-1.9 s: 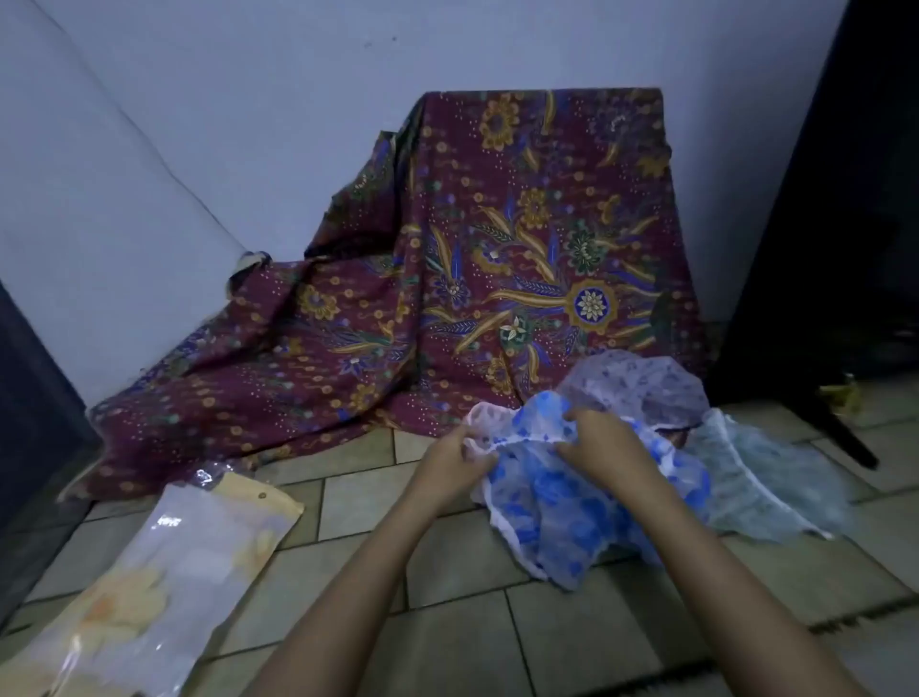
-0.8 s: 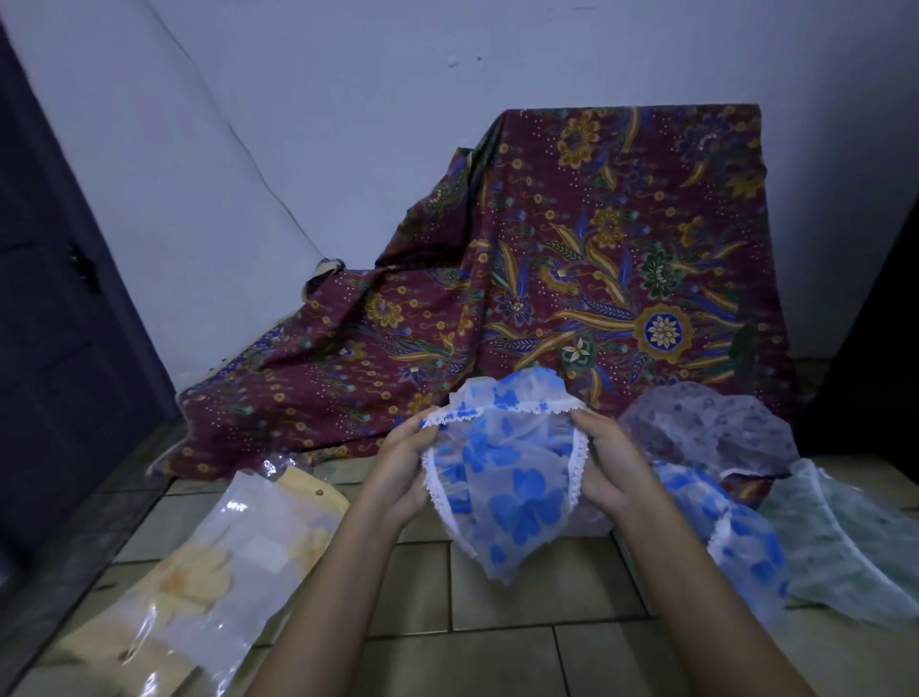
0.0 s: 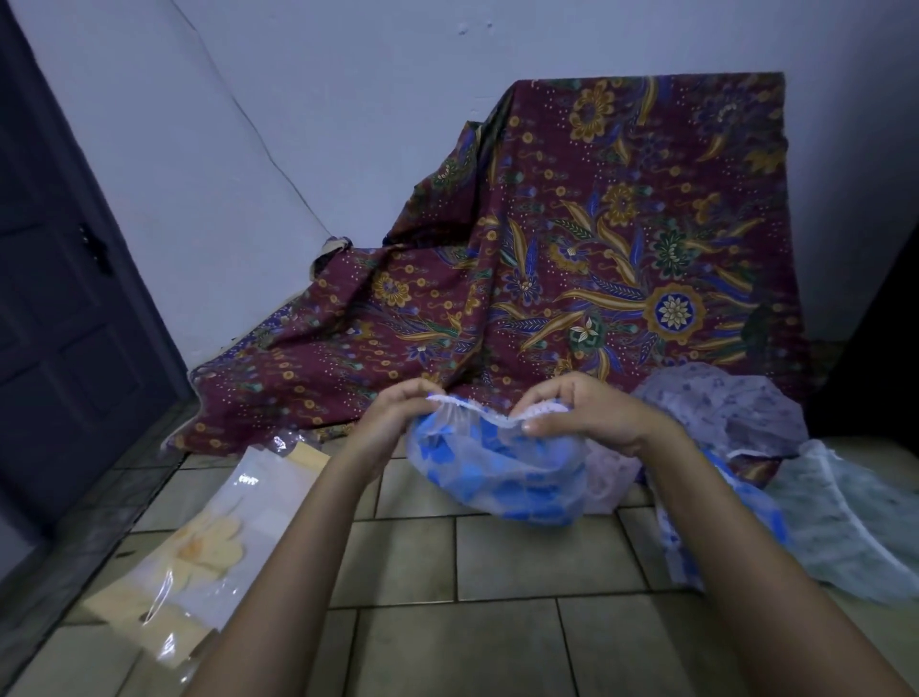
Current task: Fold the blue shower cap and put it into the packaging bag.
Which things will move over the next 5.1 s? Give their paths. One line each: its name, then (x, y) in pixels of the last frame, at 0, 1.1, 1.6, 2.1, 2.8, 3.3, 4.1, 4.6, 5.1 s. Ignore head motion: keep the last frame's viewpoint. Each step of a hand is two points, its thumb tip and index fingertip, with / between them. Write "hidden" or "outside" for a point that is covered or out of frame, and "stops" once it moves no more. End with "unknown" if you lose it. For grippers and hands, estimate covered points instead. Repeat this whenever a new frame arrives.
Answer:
blue floral shower cap: (498, 463) (485, 397) (488, 419) (473, 438) (491, 425) (492, 428) (473, 479) (451, 525) (448, 517)
left hand: (448, 402)/(448, 404) (454, 415)/(440, 394) (458, 402)/(450, 380) (443, 397)/(441, 400) (454, 380)/(433, 375) (431, 381)/(435, 382) (424, 429)/(428, 436) (372, 513)/(380, 511) (434, 503)/(412, 481)
right hand: (512, 439)/(509, 430) (554, 386)/(562, 388) (554, 400)/(546, 387) (502, 429)/(512, 402) (551, 396)/(544, 385) (527, 372)/(516, 371) (475, 462)/(479, 474) (521, 474)/(521, 467) (491, 510)/(488, 499)

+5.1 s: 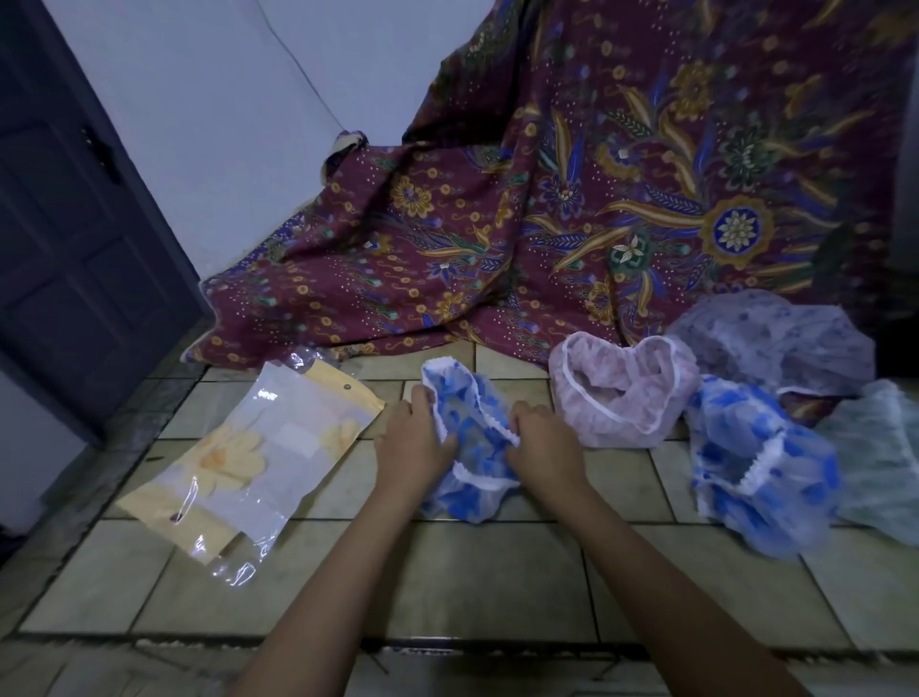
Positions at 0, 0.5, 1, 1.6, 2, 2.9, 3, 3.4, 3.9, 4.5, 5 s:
blue floral shower cap: (470, 441) (481, 449) (487, 442) (493, 419) (498, 430) (478, 404) (481, 417) (491, 431) (497, 486) (485, 462) (507, 435)
left hand: (455, 427)/(433, 404) (432, 437)/(453, 387) (453, 422)/(419, 406) (429, 422)/(458, 403) (411, 456)/(436, 455) (430, 376)/(438, 353) (431, 382)/(441, 373) (453, 396)/(478, 411) (478, 481)/(500, 432) (431, 414)/(423, 416) (485, 419)/(457, 409)
right hand: (514, 436)/(512, 425) (524, 437)/(523, 417) (530, 432)/(547, 406) (560, 396)/(539, 380) (576, 376)/(544, 378) (538, 400)/(513, 400) (532, 423)/(504, 413) (497, 453)/(499, 442) (519, 455)/(486, 399) (515, 462)/(514, 444) (525, 399)/(539, 406)

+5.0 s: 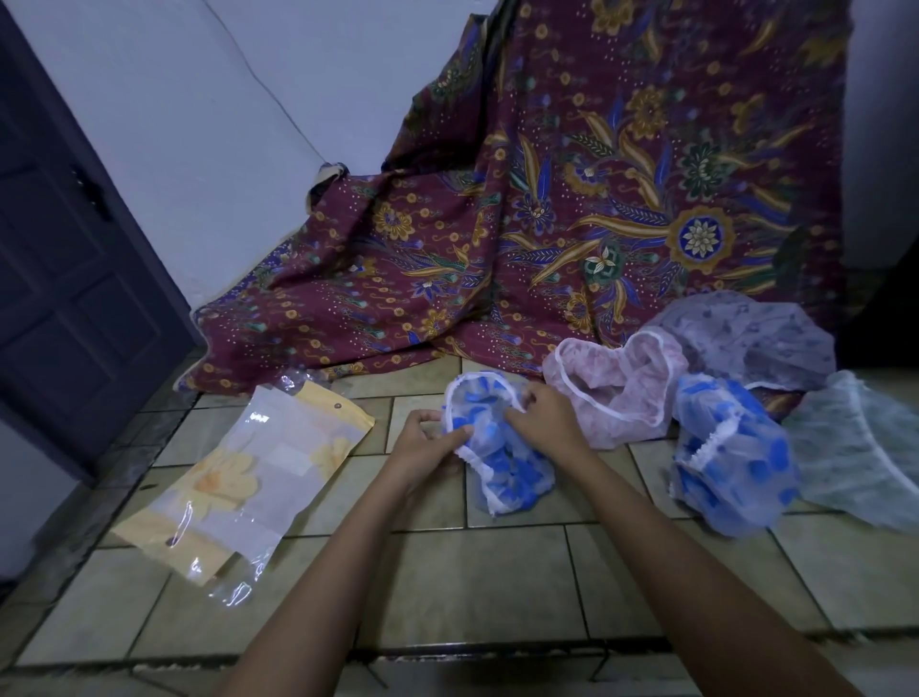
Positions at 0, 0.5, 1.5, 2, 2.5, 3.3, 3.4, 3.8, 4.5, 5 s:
blue floral shower cap: (492, 443) (479, 431) (468, 414) (482, 424) (460, 447) (468, 444) (465, 446) (469, 506) (478, 506) (485, 465)
left hand: (471, 429)/(444, 420) (429, 441)/(415, 417) (416, 379)/(394, 382) (407, 402)/(405, 410) (424, 370)/(442, 390) (385, 404)/(387, 408) (392, 417)/(400, 400) (469, 436)/(460, 448) (450, 418)/(456, 417) (424, 386)/(416, 393)
right hand: (509, 408)/(522, 413) (509, 428)/(521, 407) (527, 412)/(508, 372) (545, 402)/(513, 367) (509, 425)/(501, 418) (569, 393)/(564, 394) (540, 384)/(542, 392) (527, 370)/(524, 366) (534, 402)/(518, 407) (486, 413)/(487, 428)

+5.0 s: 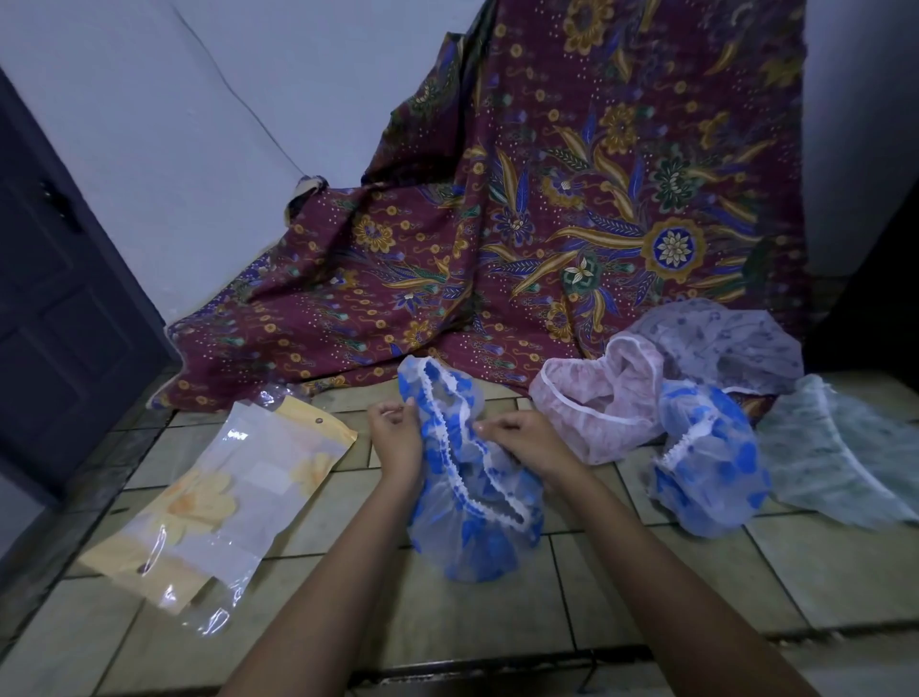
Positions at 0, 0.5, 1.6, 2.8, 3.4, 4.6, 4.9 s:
blue floral shower cap: (470, 477) (492, 482) (478, 453) (446, 495) (438, 486) (446, 481) (453, 472)
left hand: (407, 398)/(399, 405) (462, 421)/(468, 409) (375, 428)/(392, 418) (420, 411)/(412, 415) (448, 428)/(458, 403) (427, 483)/(417, 437) (420, 453)/(418, 437)
right hand: (470, 424)/(471, 439) (492, 410)/(486, 419) (587, 376)/(566, 366) (535, 434)/(528, 426) (510, 466)/(550, 437) (468, 459)/(474, 413) (463, 441)/(505, 424)

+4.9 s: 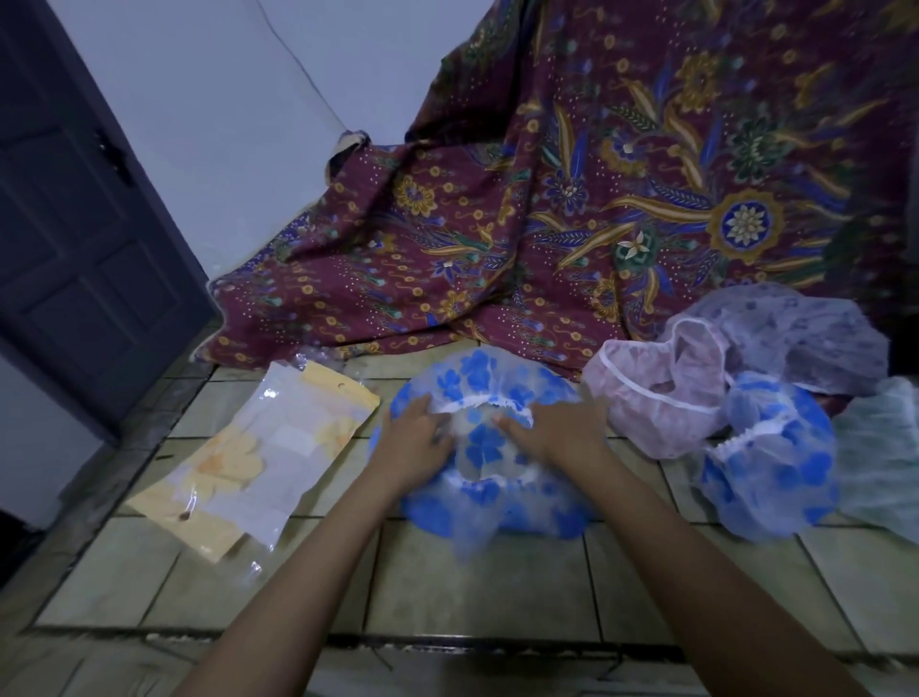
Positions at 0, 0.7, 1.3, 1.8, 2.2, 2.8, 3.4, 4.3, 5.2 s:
blue floral shower cap: (484, 448) (485, 436) (488, 459) (482, 463) (484, 460) (485, 468) (492, 474) (500, 444) (493, 447)
left hand: (452, 427)/(450, 410) (477, 422)/(477, 395) (472, 420)/(472, 387) (475, 478)/(454, 417) (477, 481)/(455, 415) (389, 495)/(420, 435) (372, 506)/(406, 470) (394, 439)/(376, 444) (493, 446)/(470, 395)
right hand: (497, 418)/(540, 403) (498, 421)/(506, 376) (470, 402)/(465, 369) (470, 399)/(469, 366) (471, 539)/(473, 443) (563, 459)/(545, 438) (597, 495)/(568, 448) (595, 419)/(608, 441) (486, 419)/(487, 388)

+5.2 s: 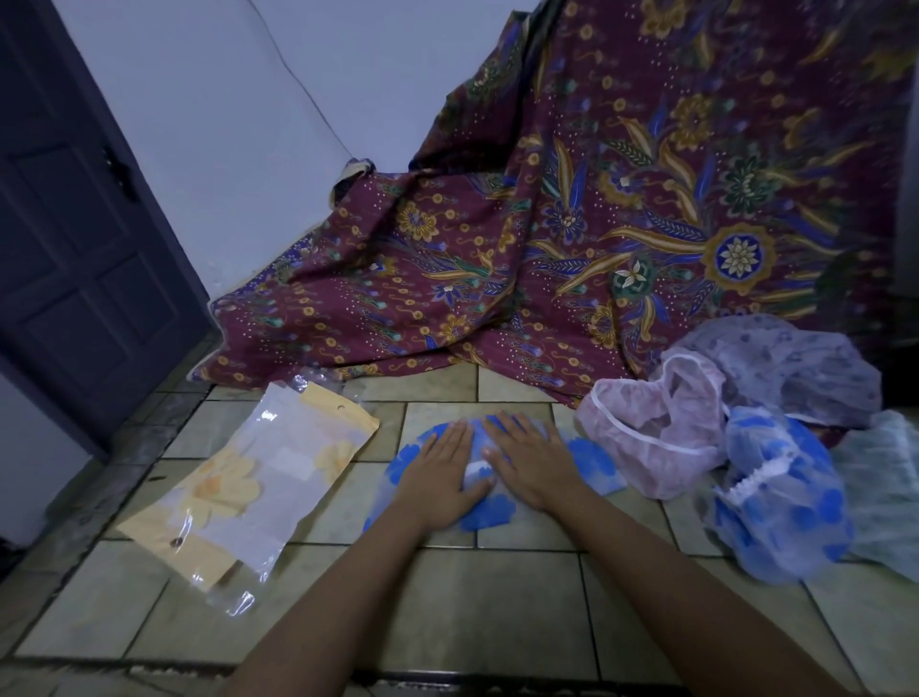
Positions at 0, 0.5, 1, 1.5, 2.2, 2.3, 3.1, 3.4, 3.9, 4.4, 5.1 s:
blue floral shower cap: (491, 474) (486, 475) (466, 454) (469, 465) (459, 455) (456, 454) (459, 447) (457, 447) (456, 442) (455, 442) (464, 444)
left hand: (491, 474)/(469, 420) (454, 498)/(442, 435) (465, 498)/(407, 466) (480, 530)/(472, 492) (505, 556)/(487, 542) (499, 556)/(482, 538) (472, 488)/(463, 507) (469, 487)/(460, 493) (484, 531)/(488, 531) (482, 531)/(491, 498) (464, 482)/(455, 491)
right hand: (484, 446)/(486, 413) (528, 456)/(535, 412) (472, 479)/(478, 475) (495, 482)/(477, 442) (522, 544)/(527, 535) (524, 525)/(537, 536) (524, 491)/(521, 498) (519, 482)/(516, 491) (518, 506)/(521, 517) (522, 502)/(522, 512) (521, 473)/(519, 488)

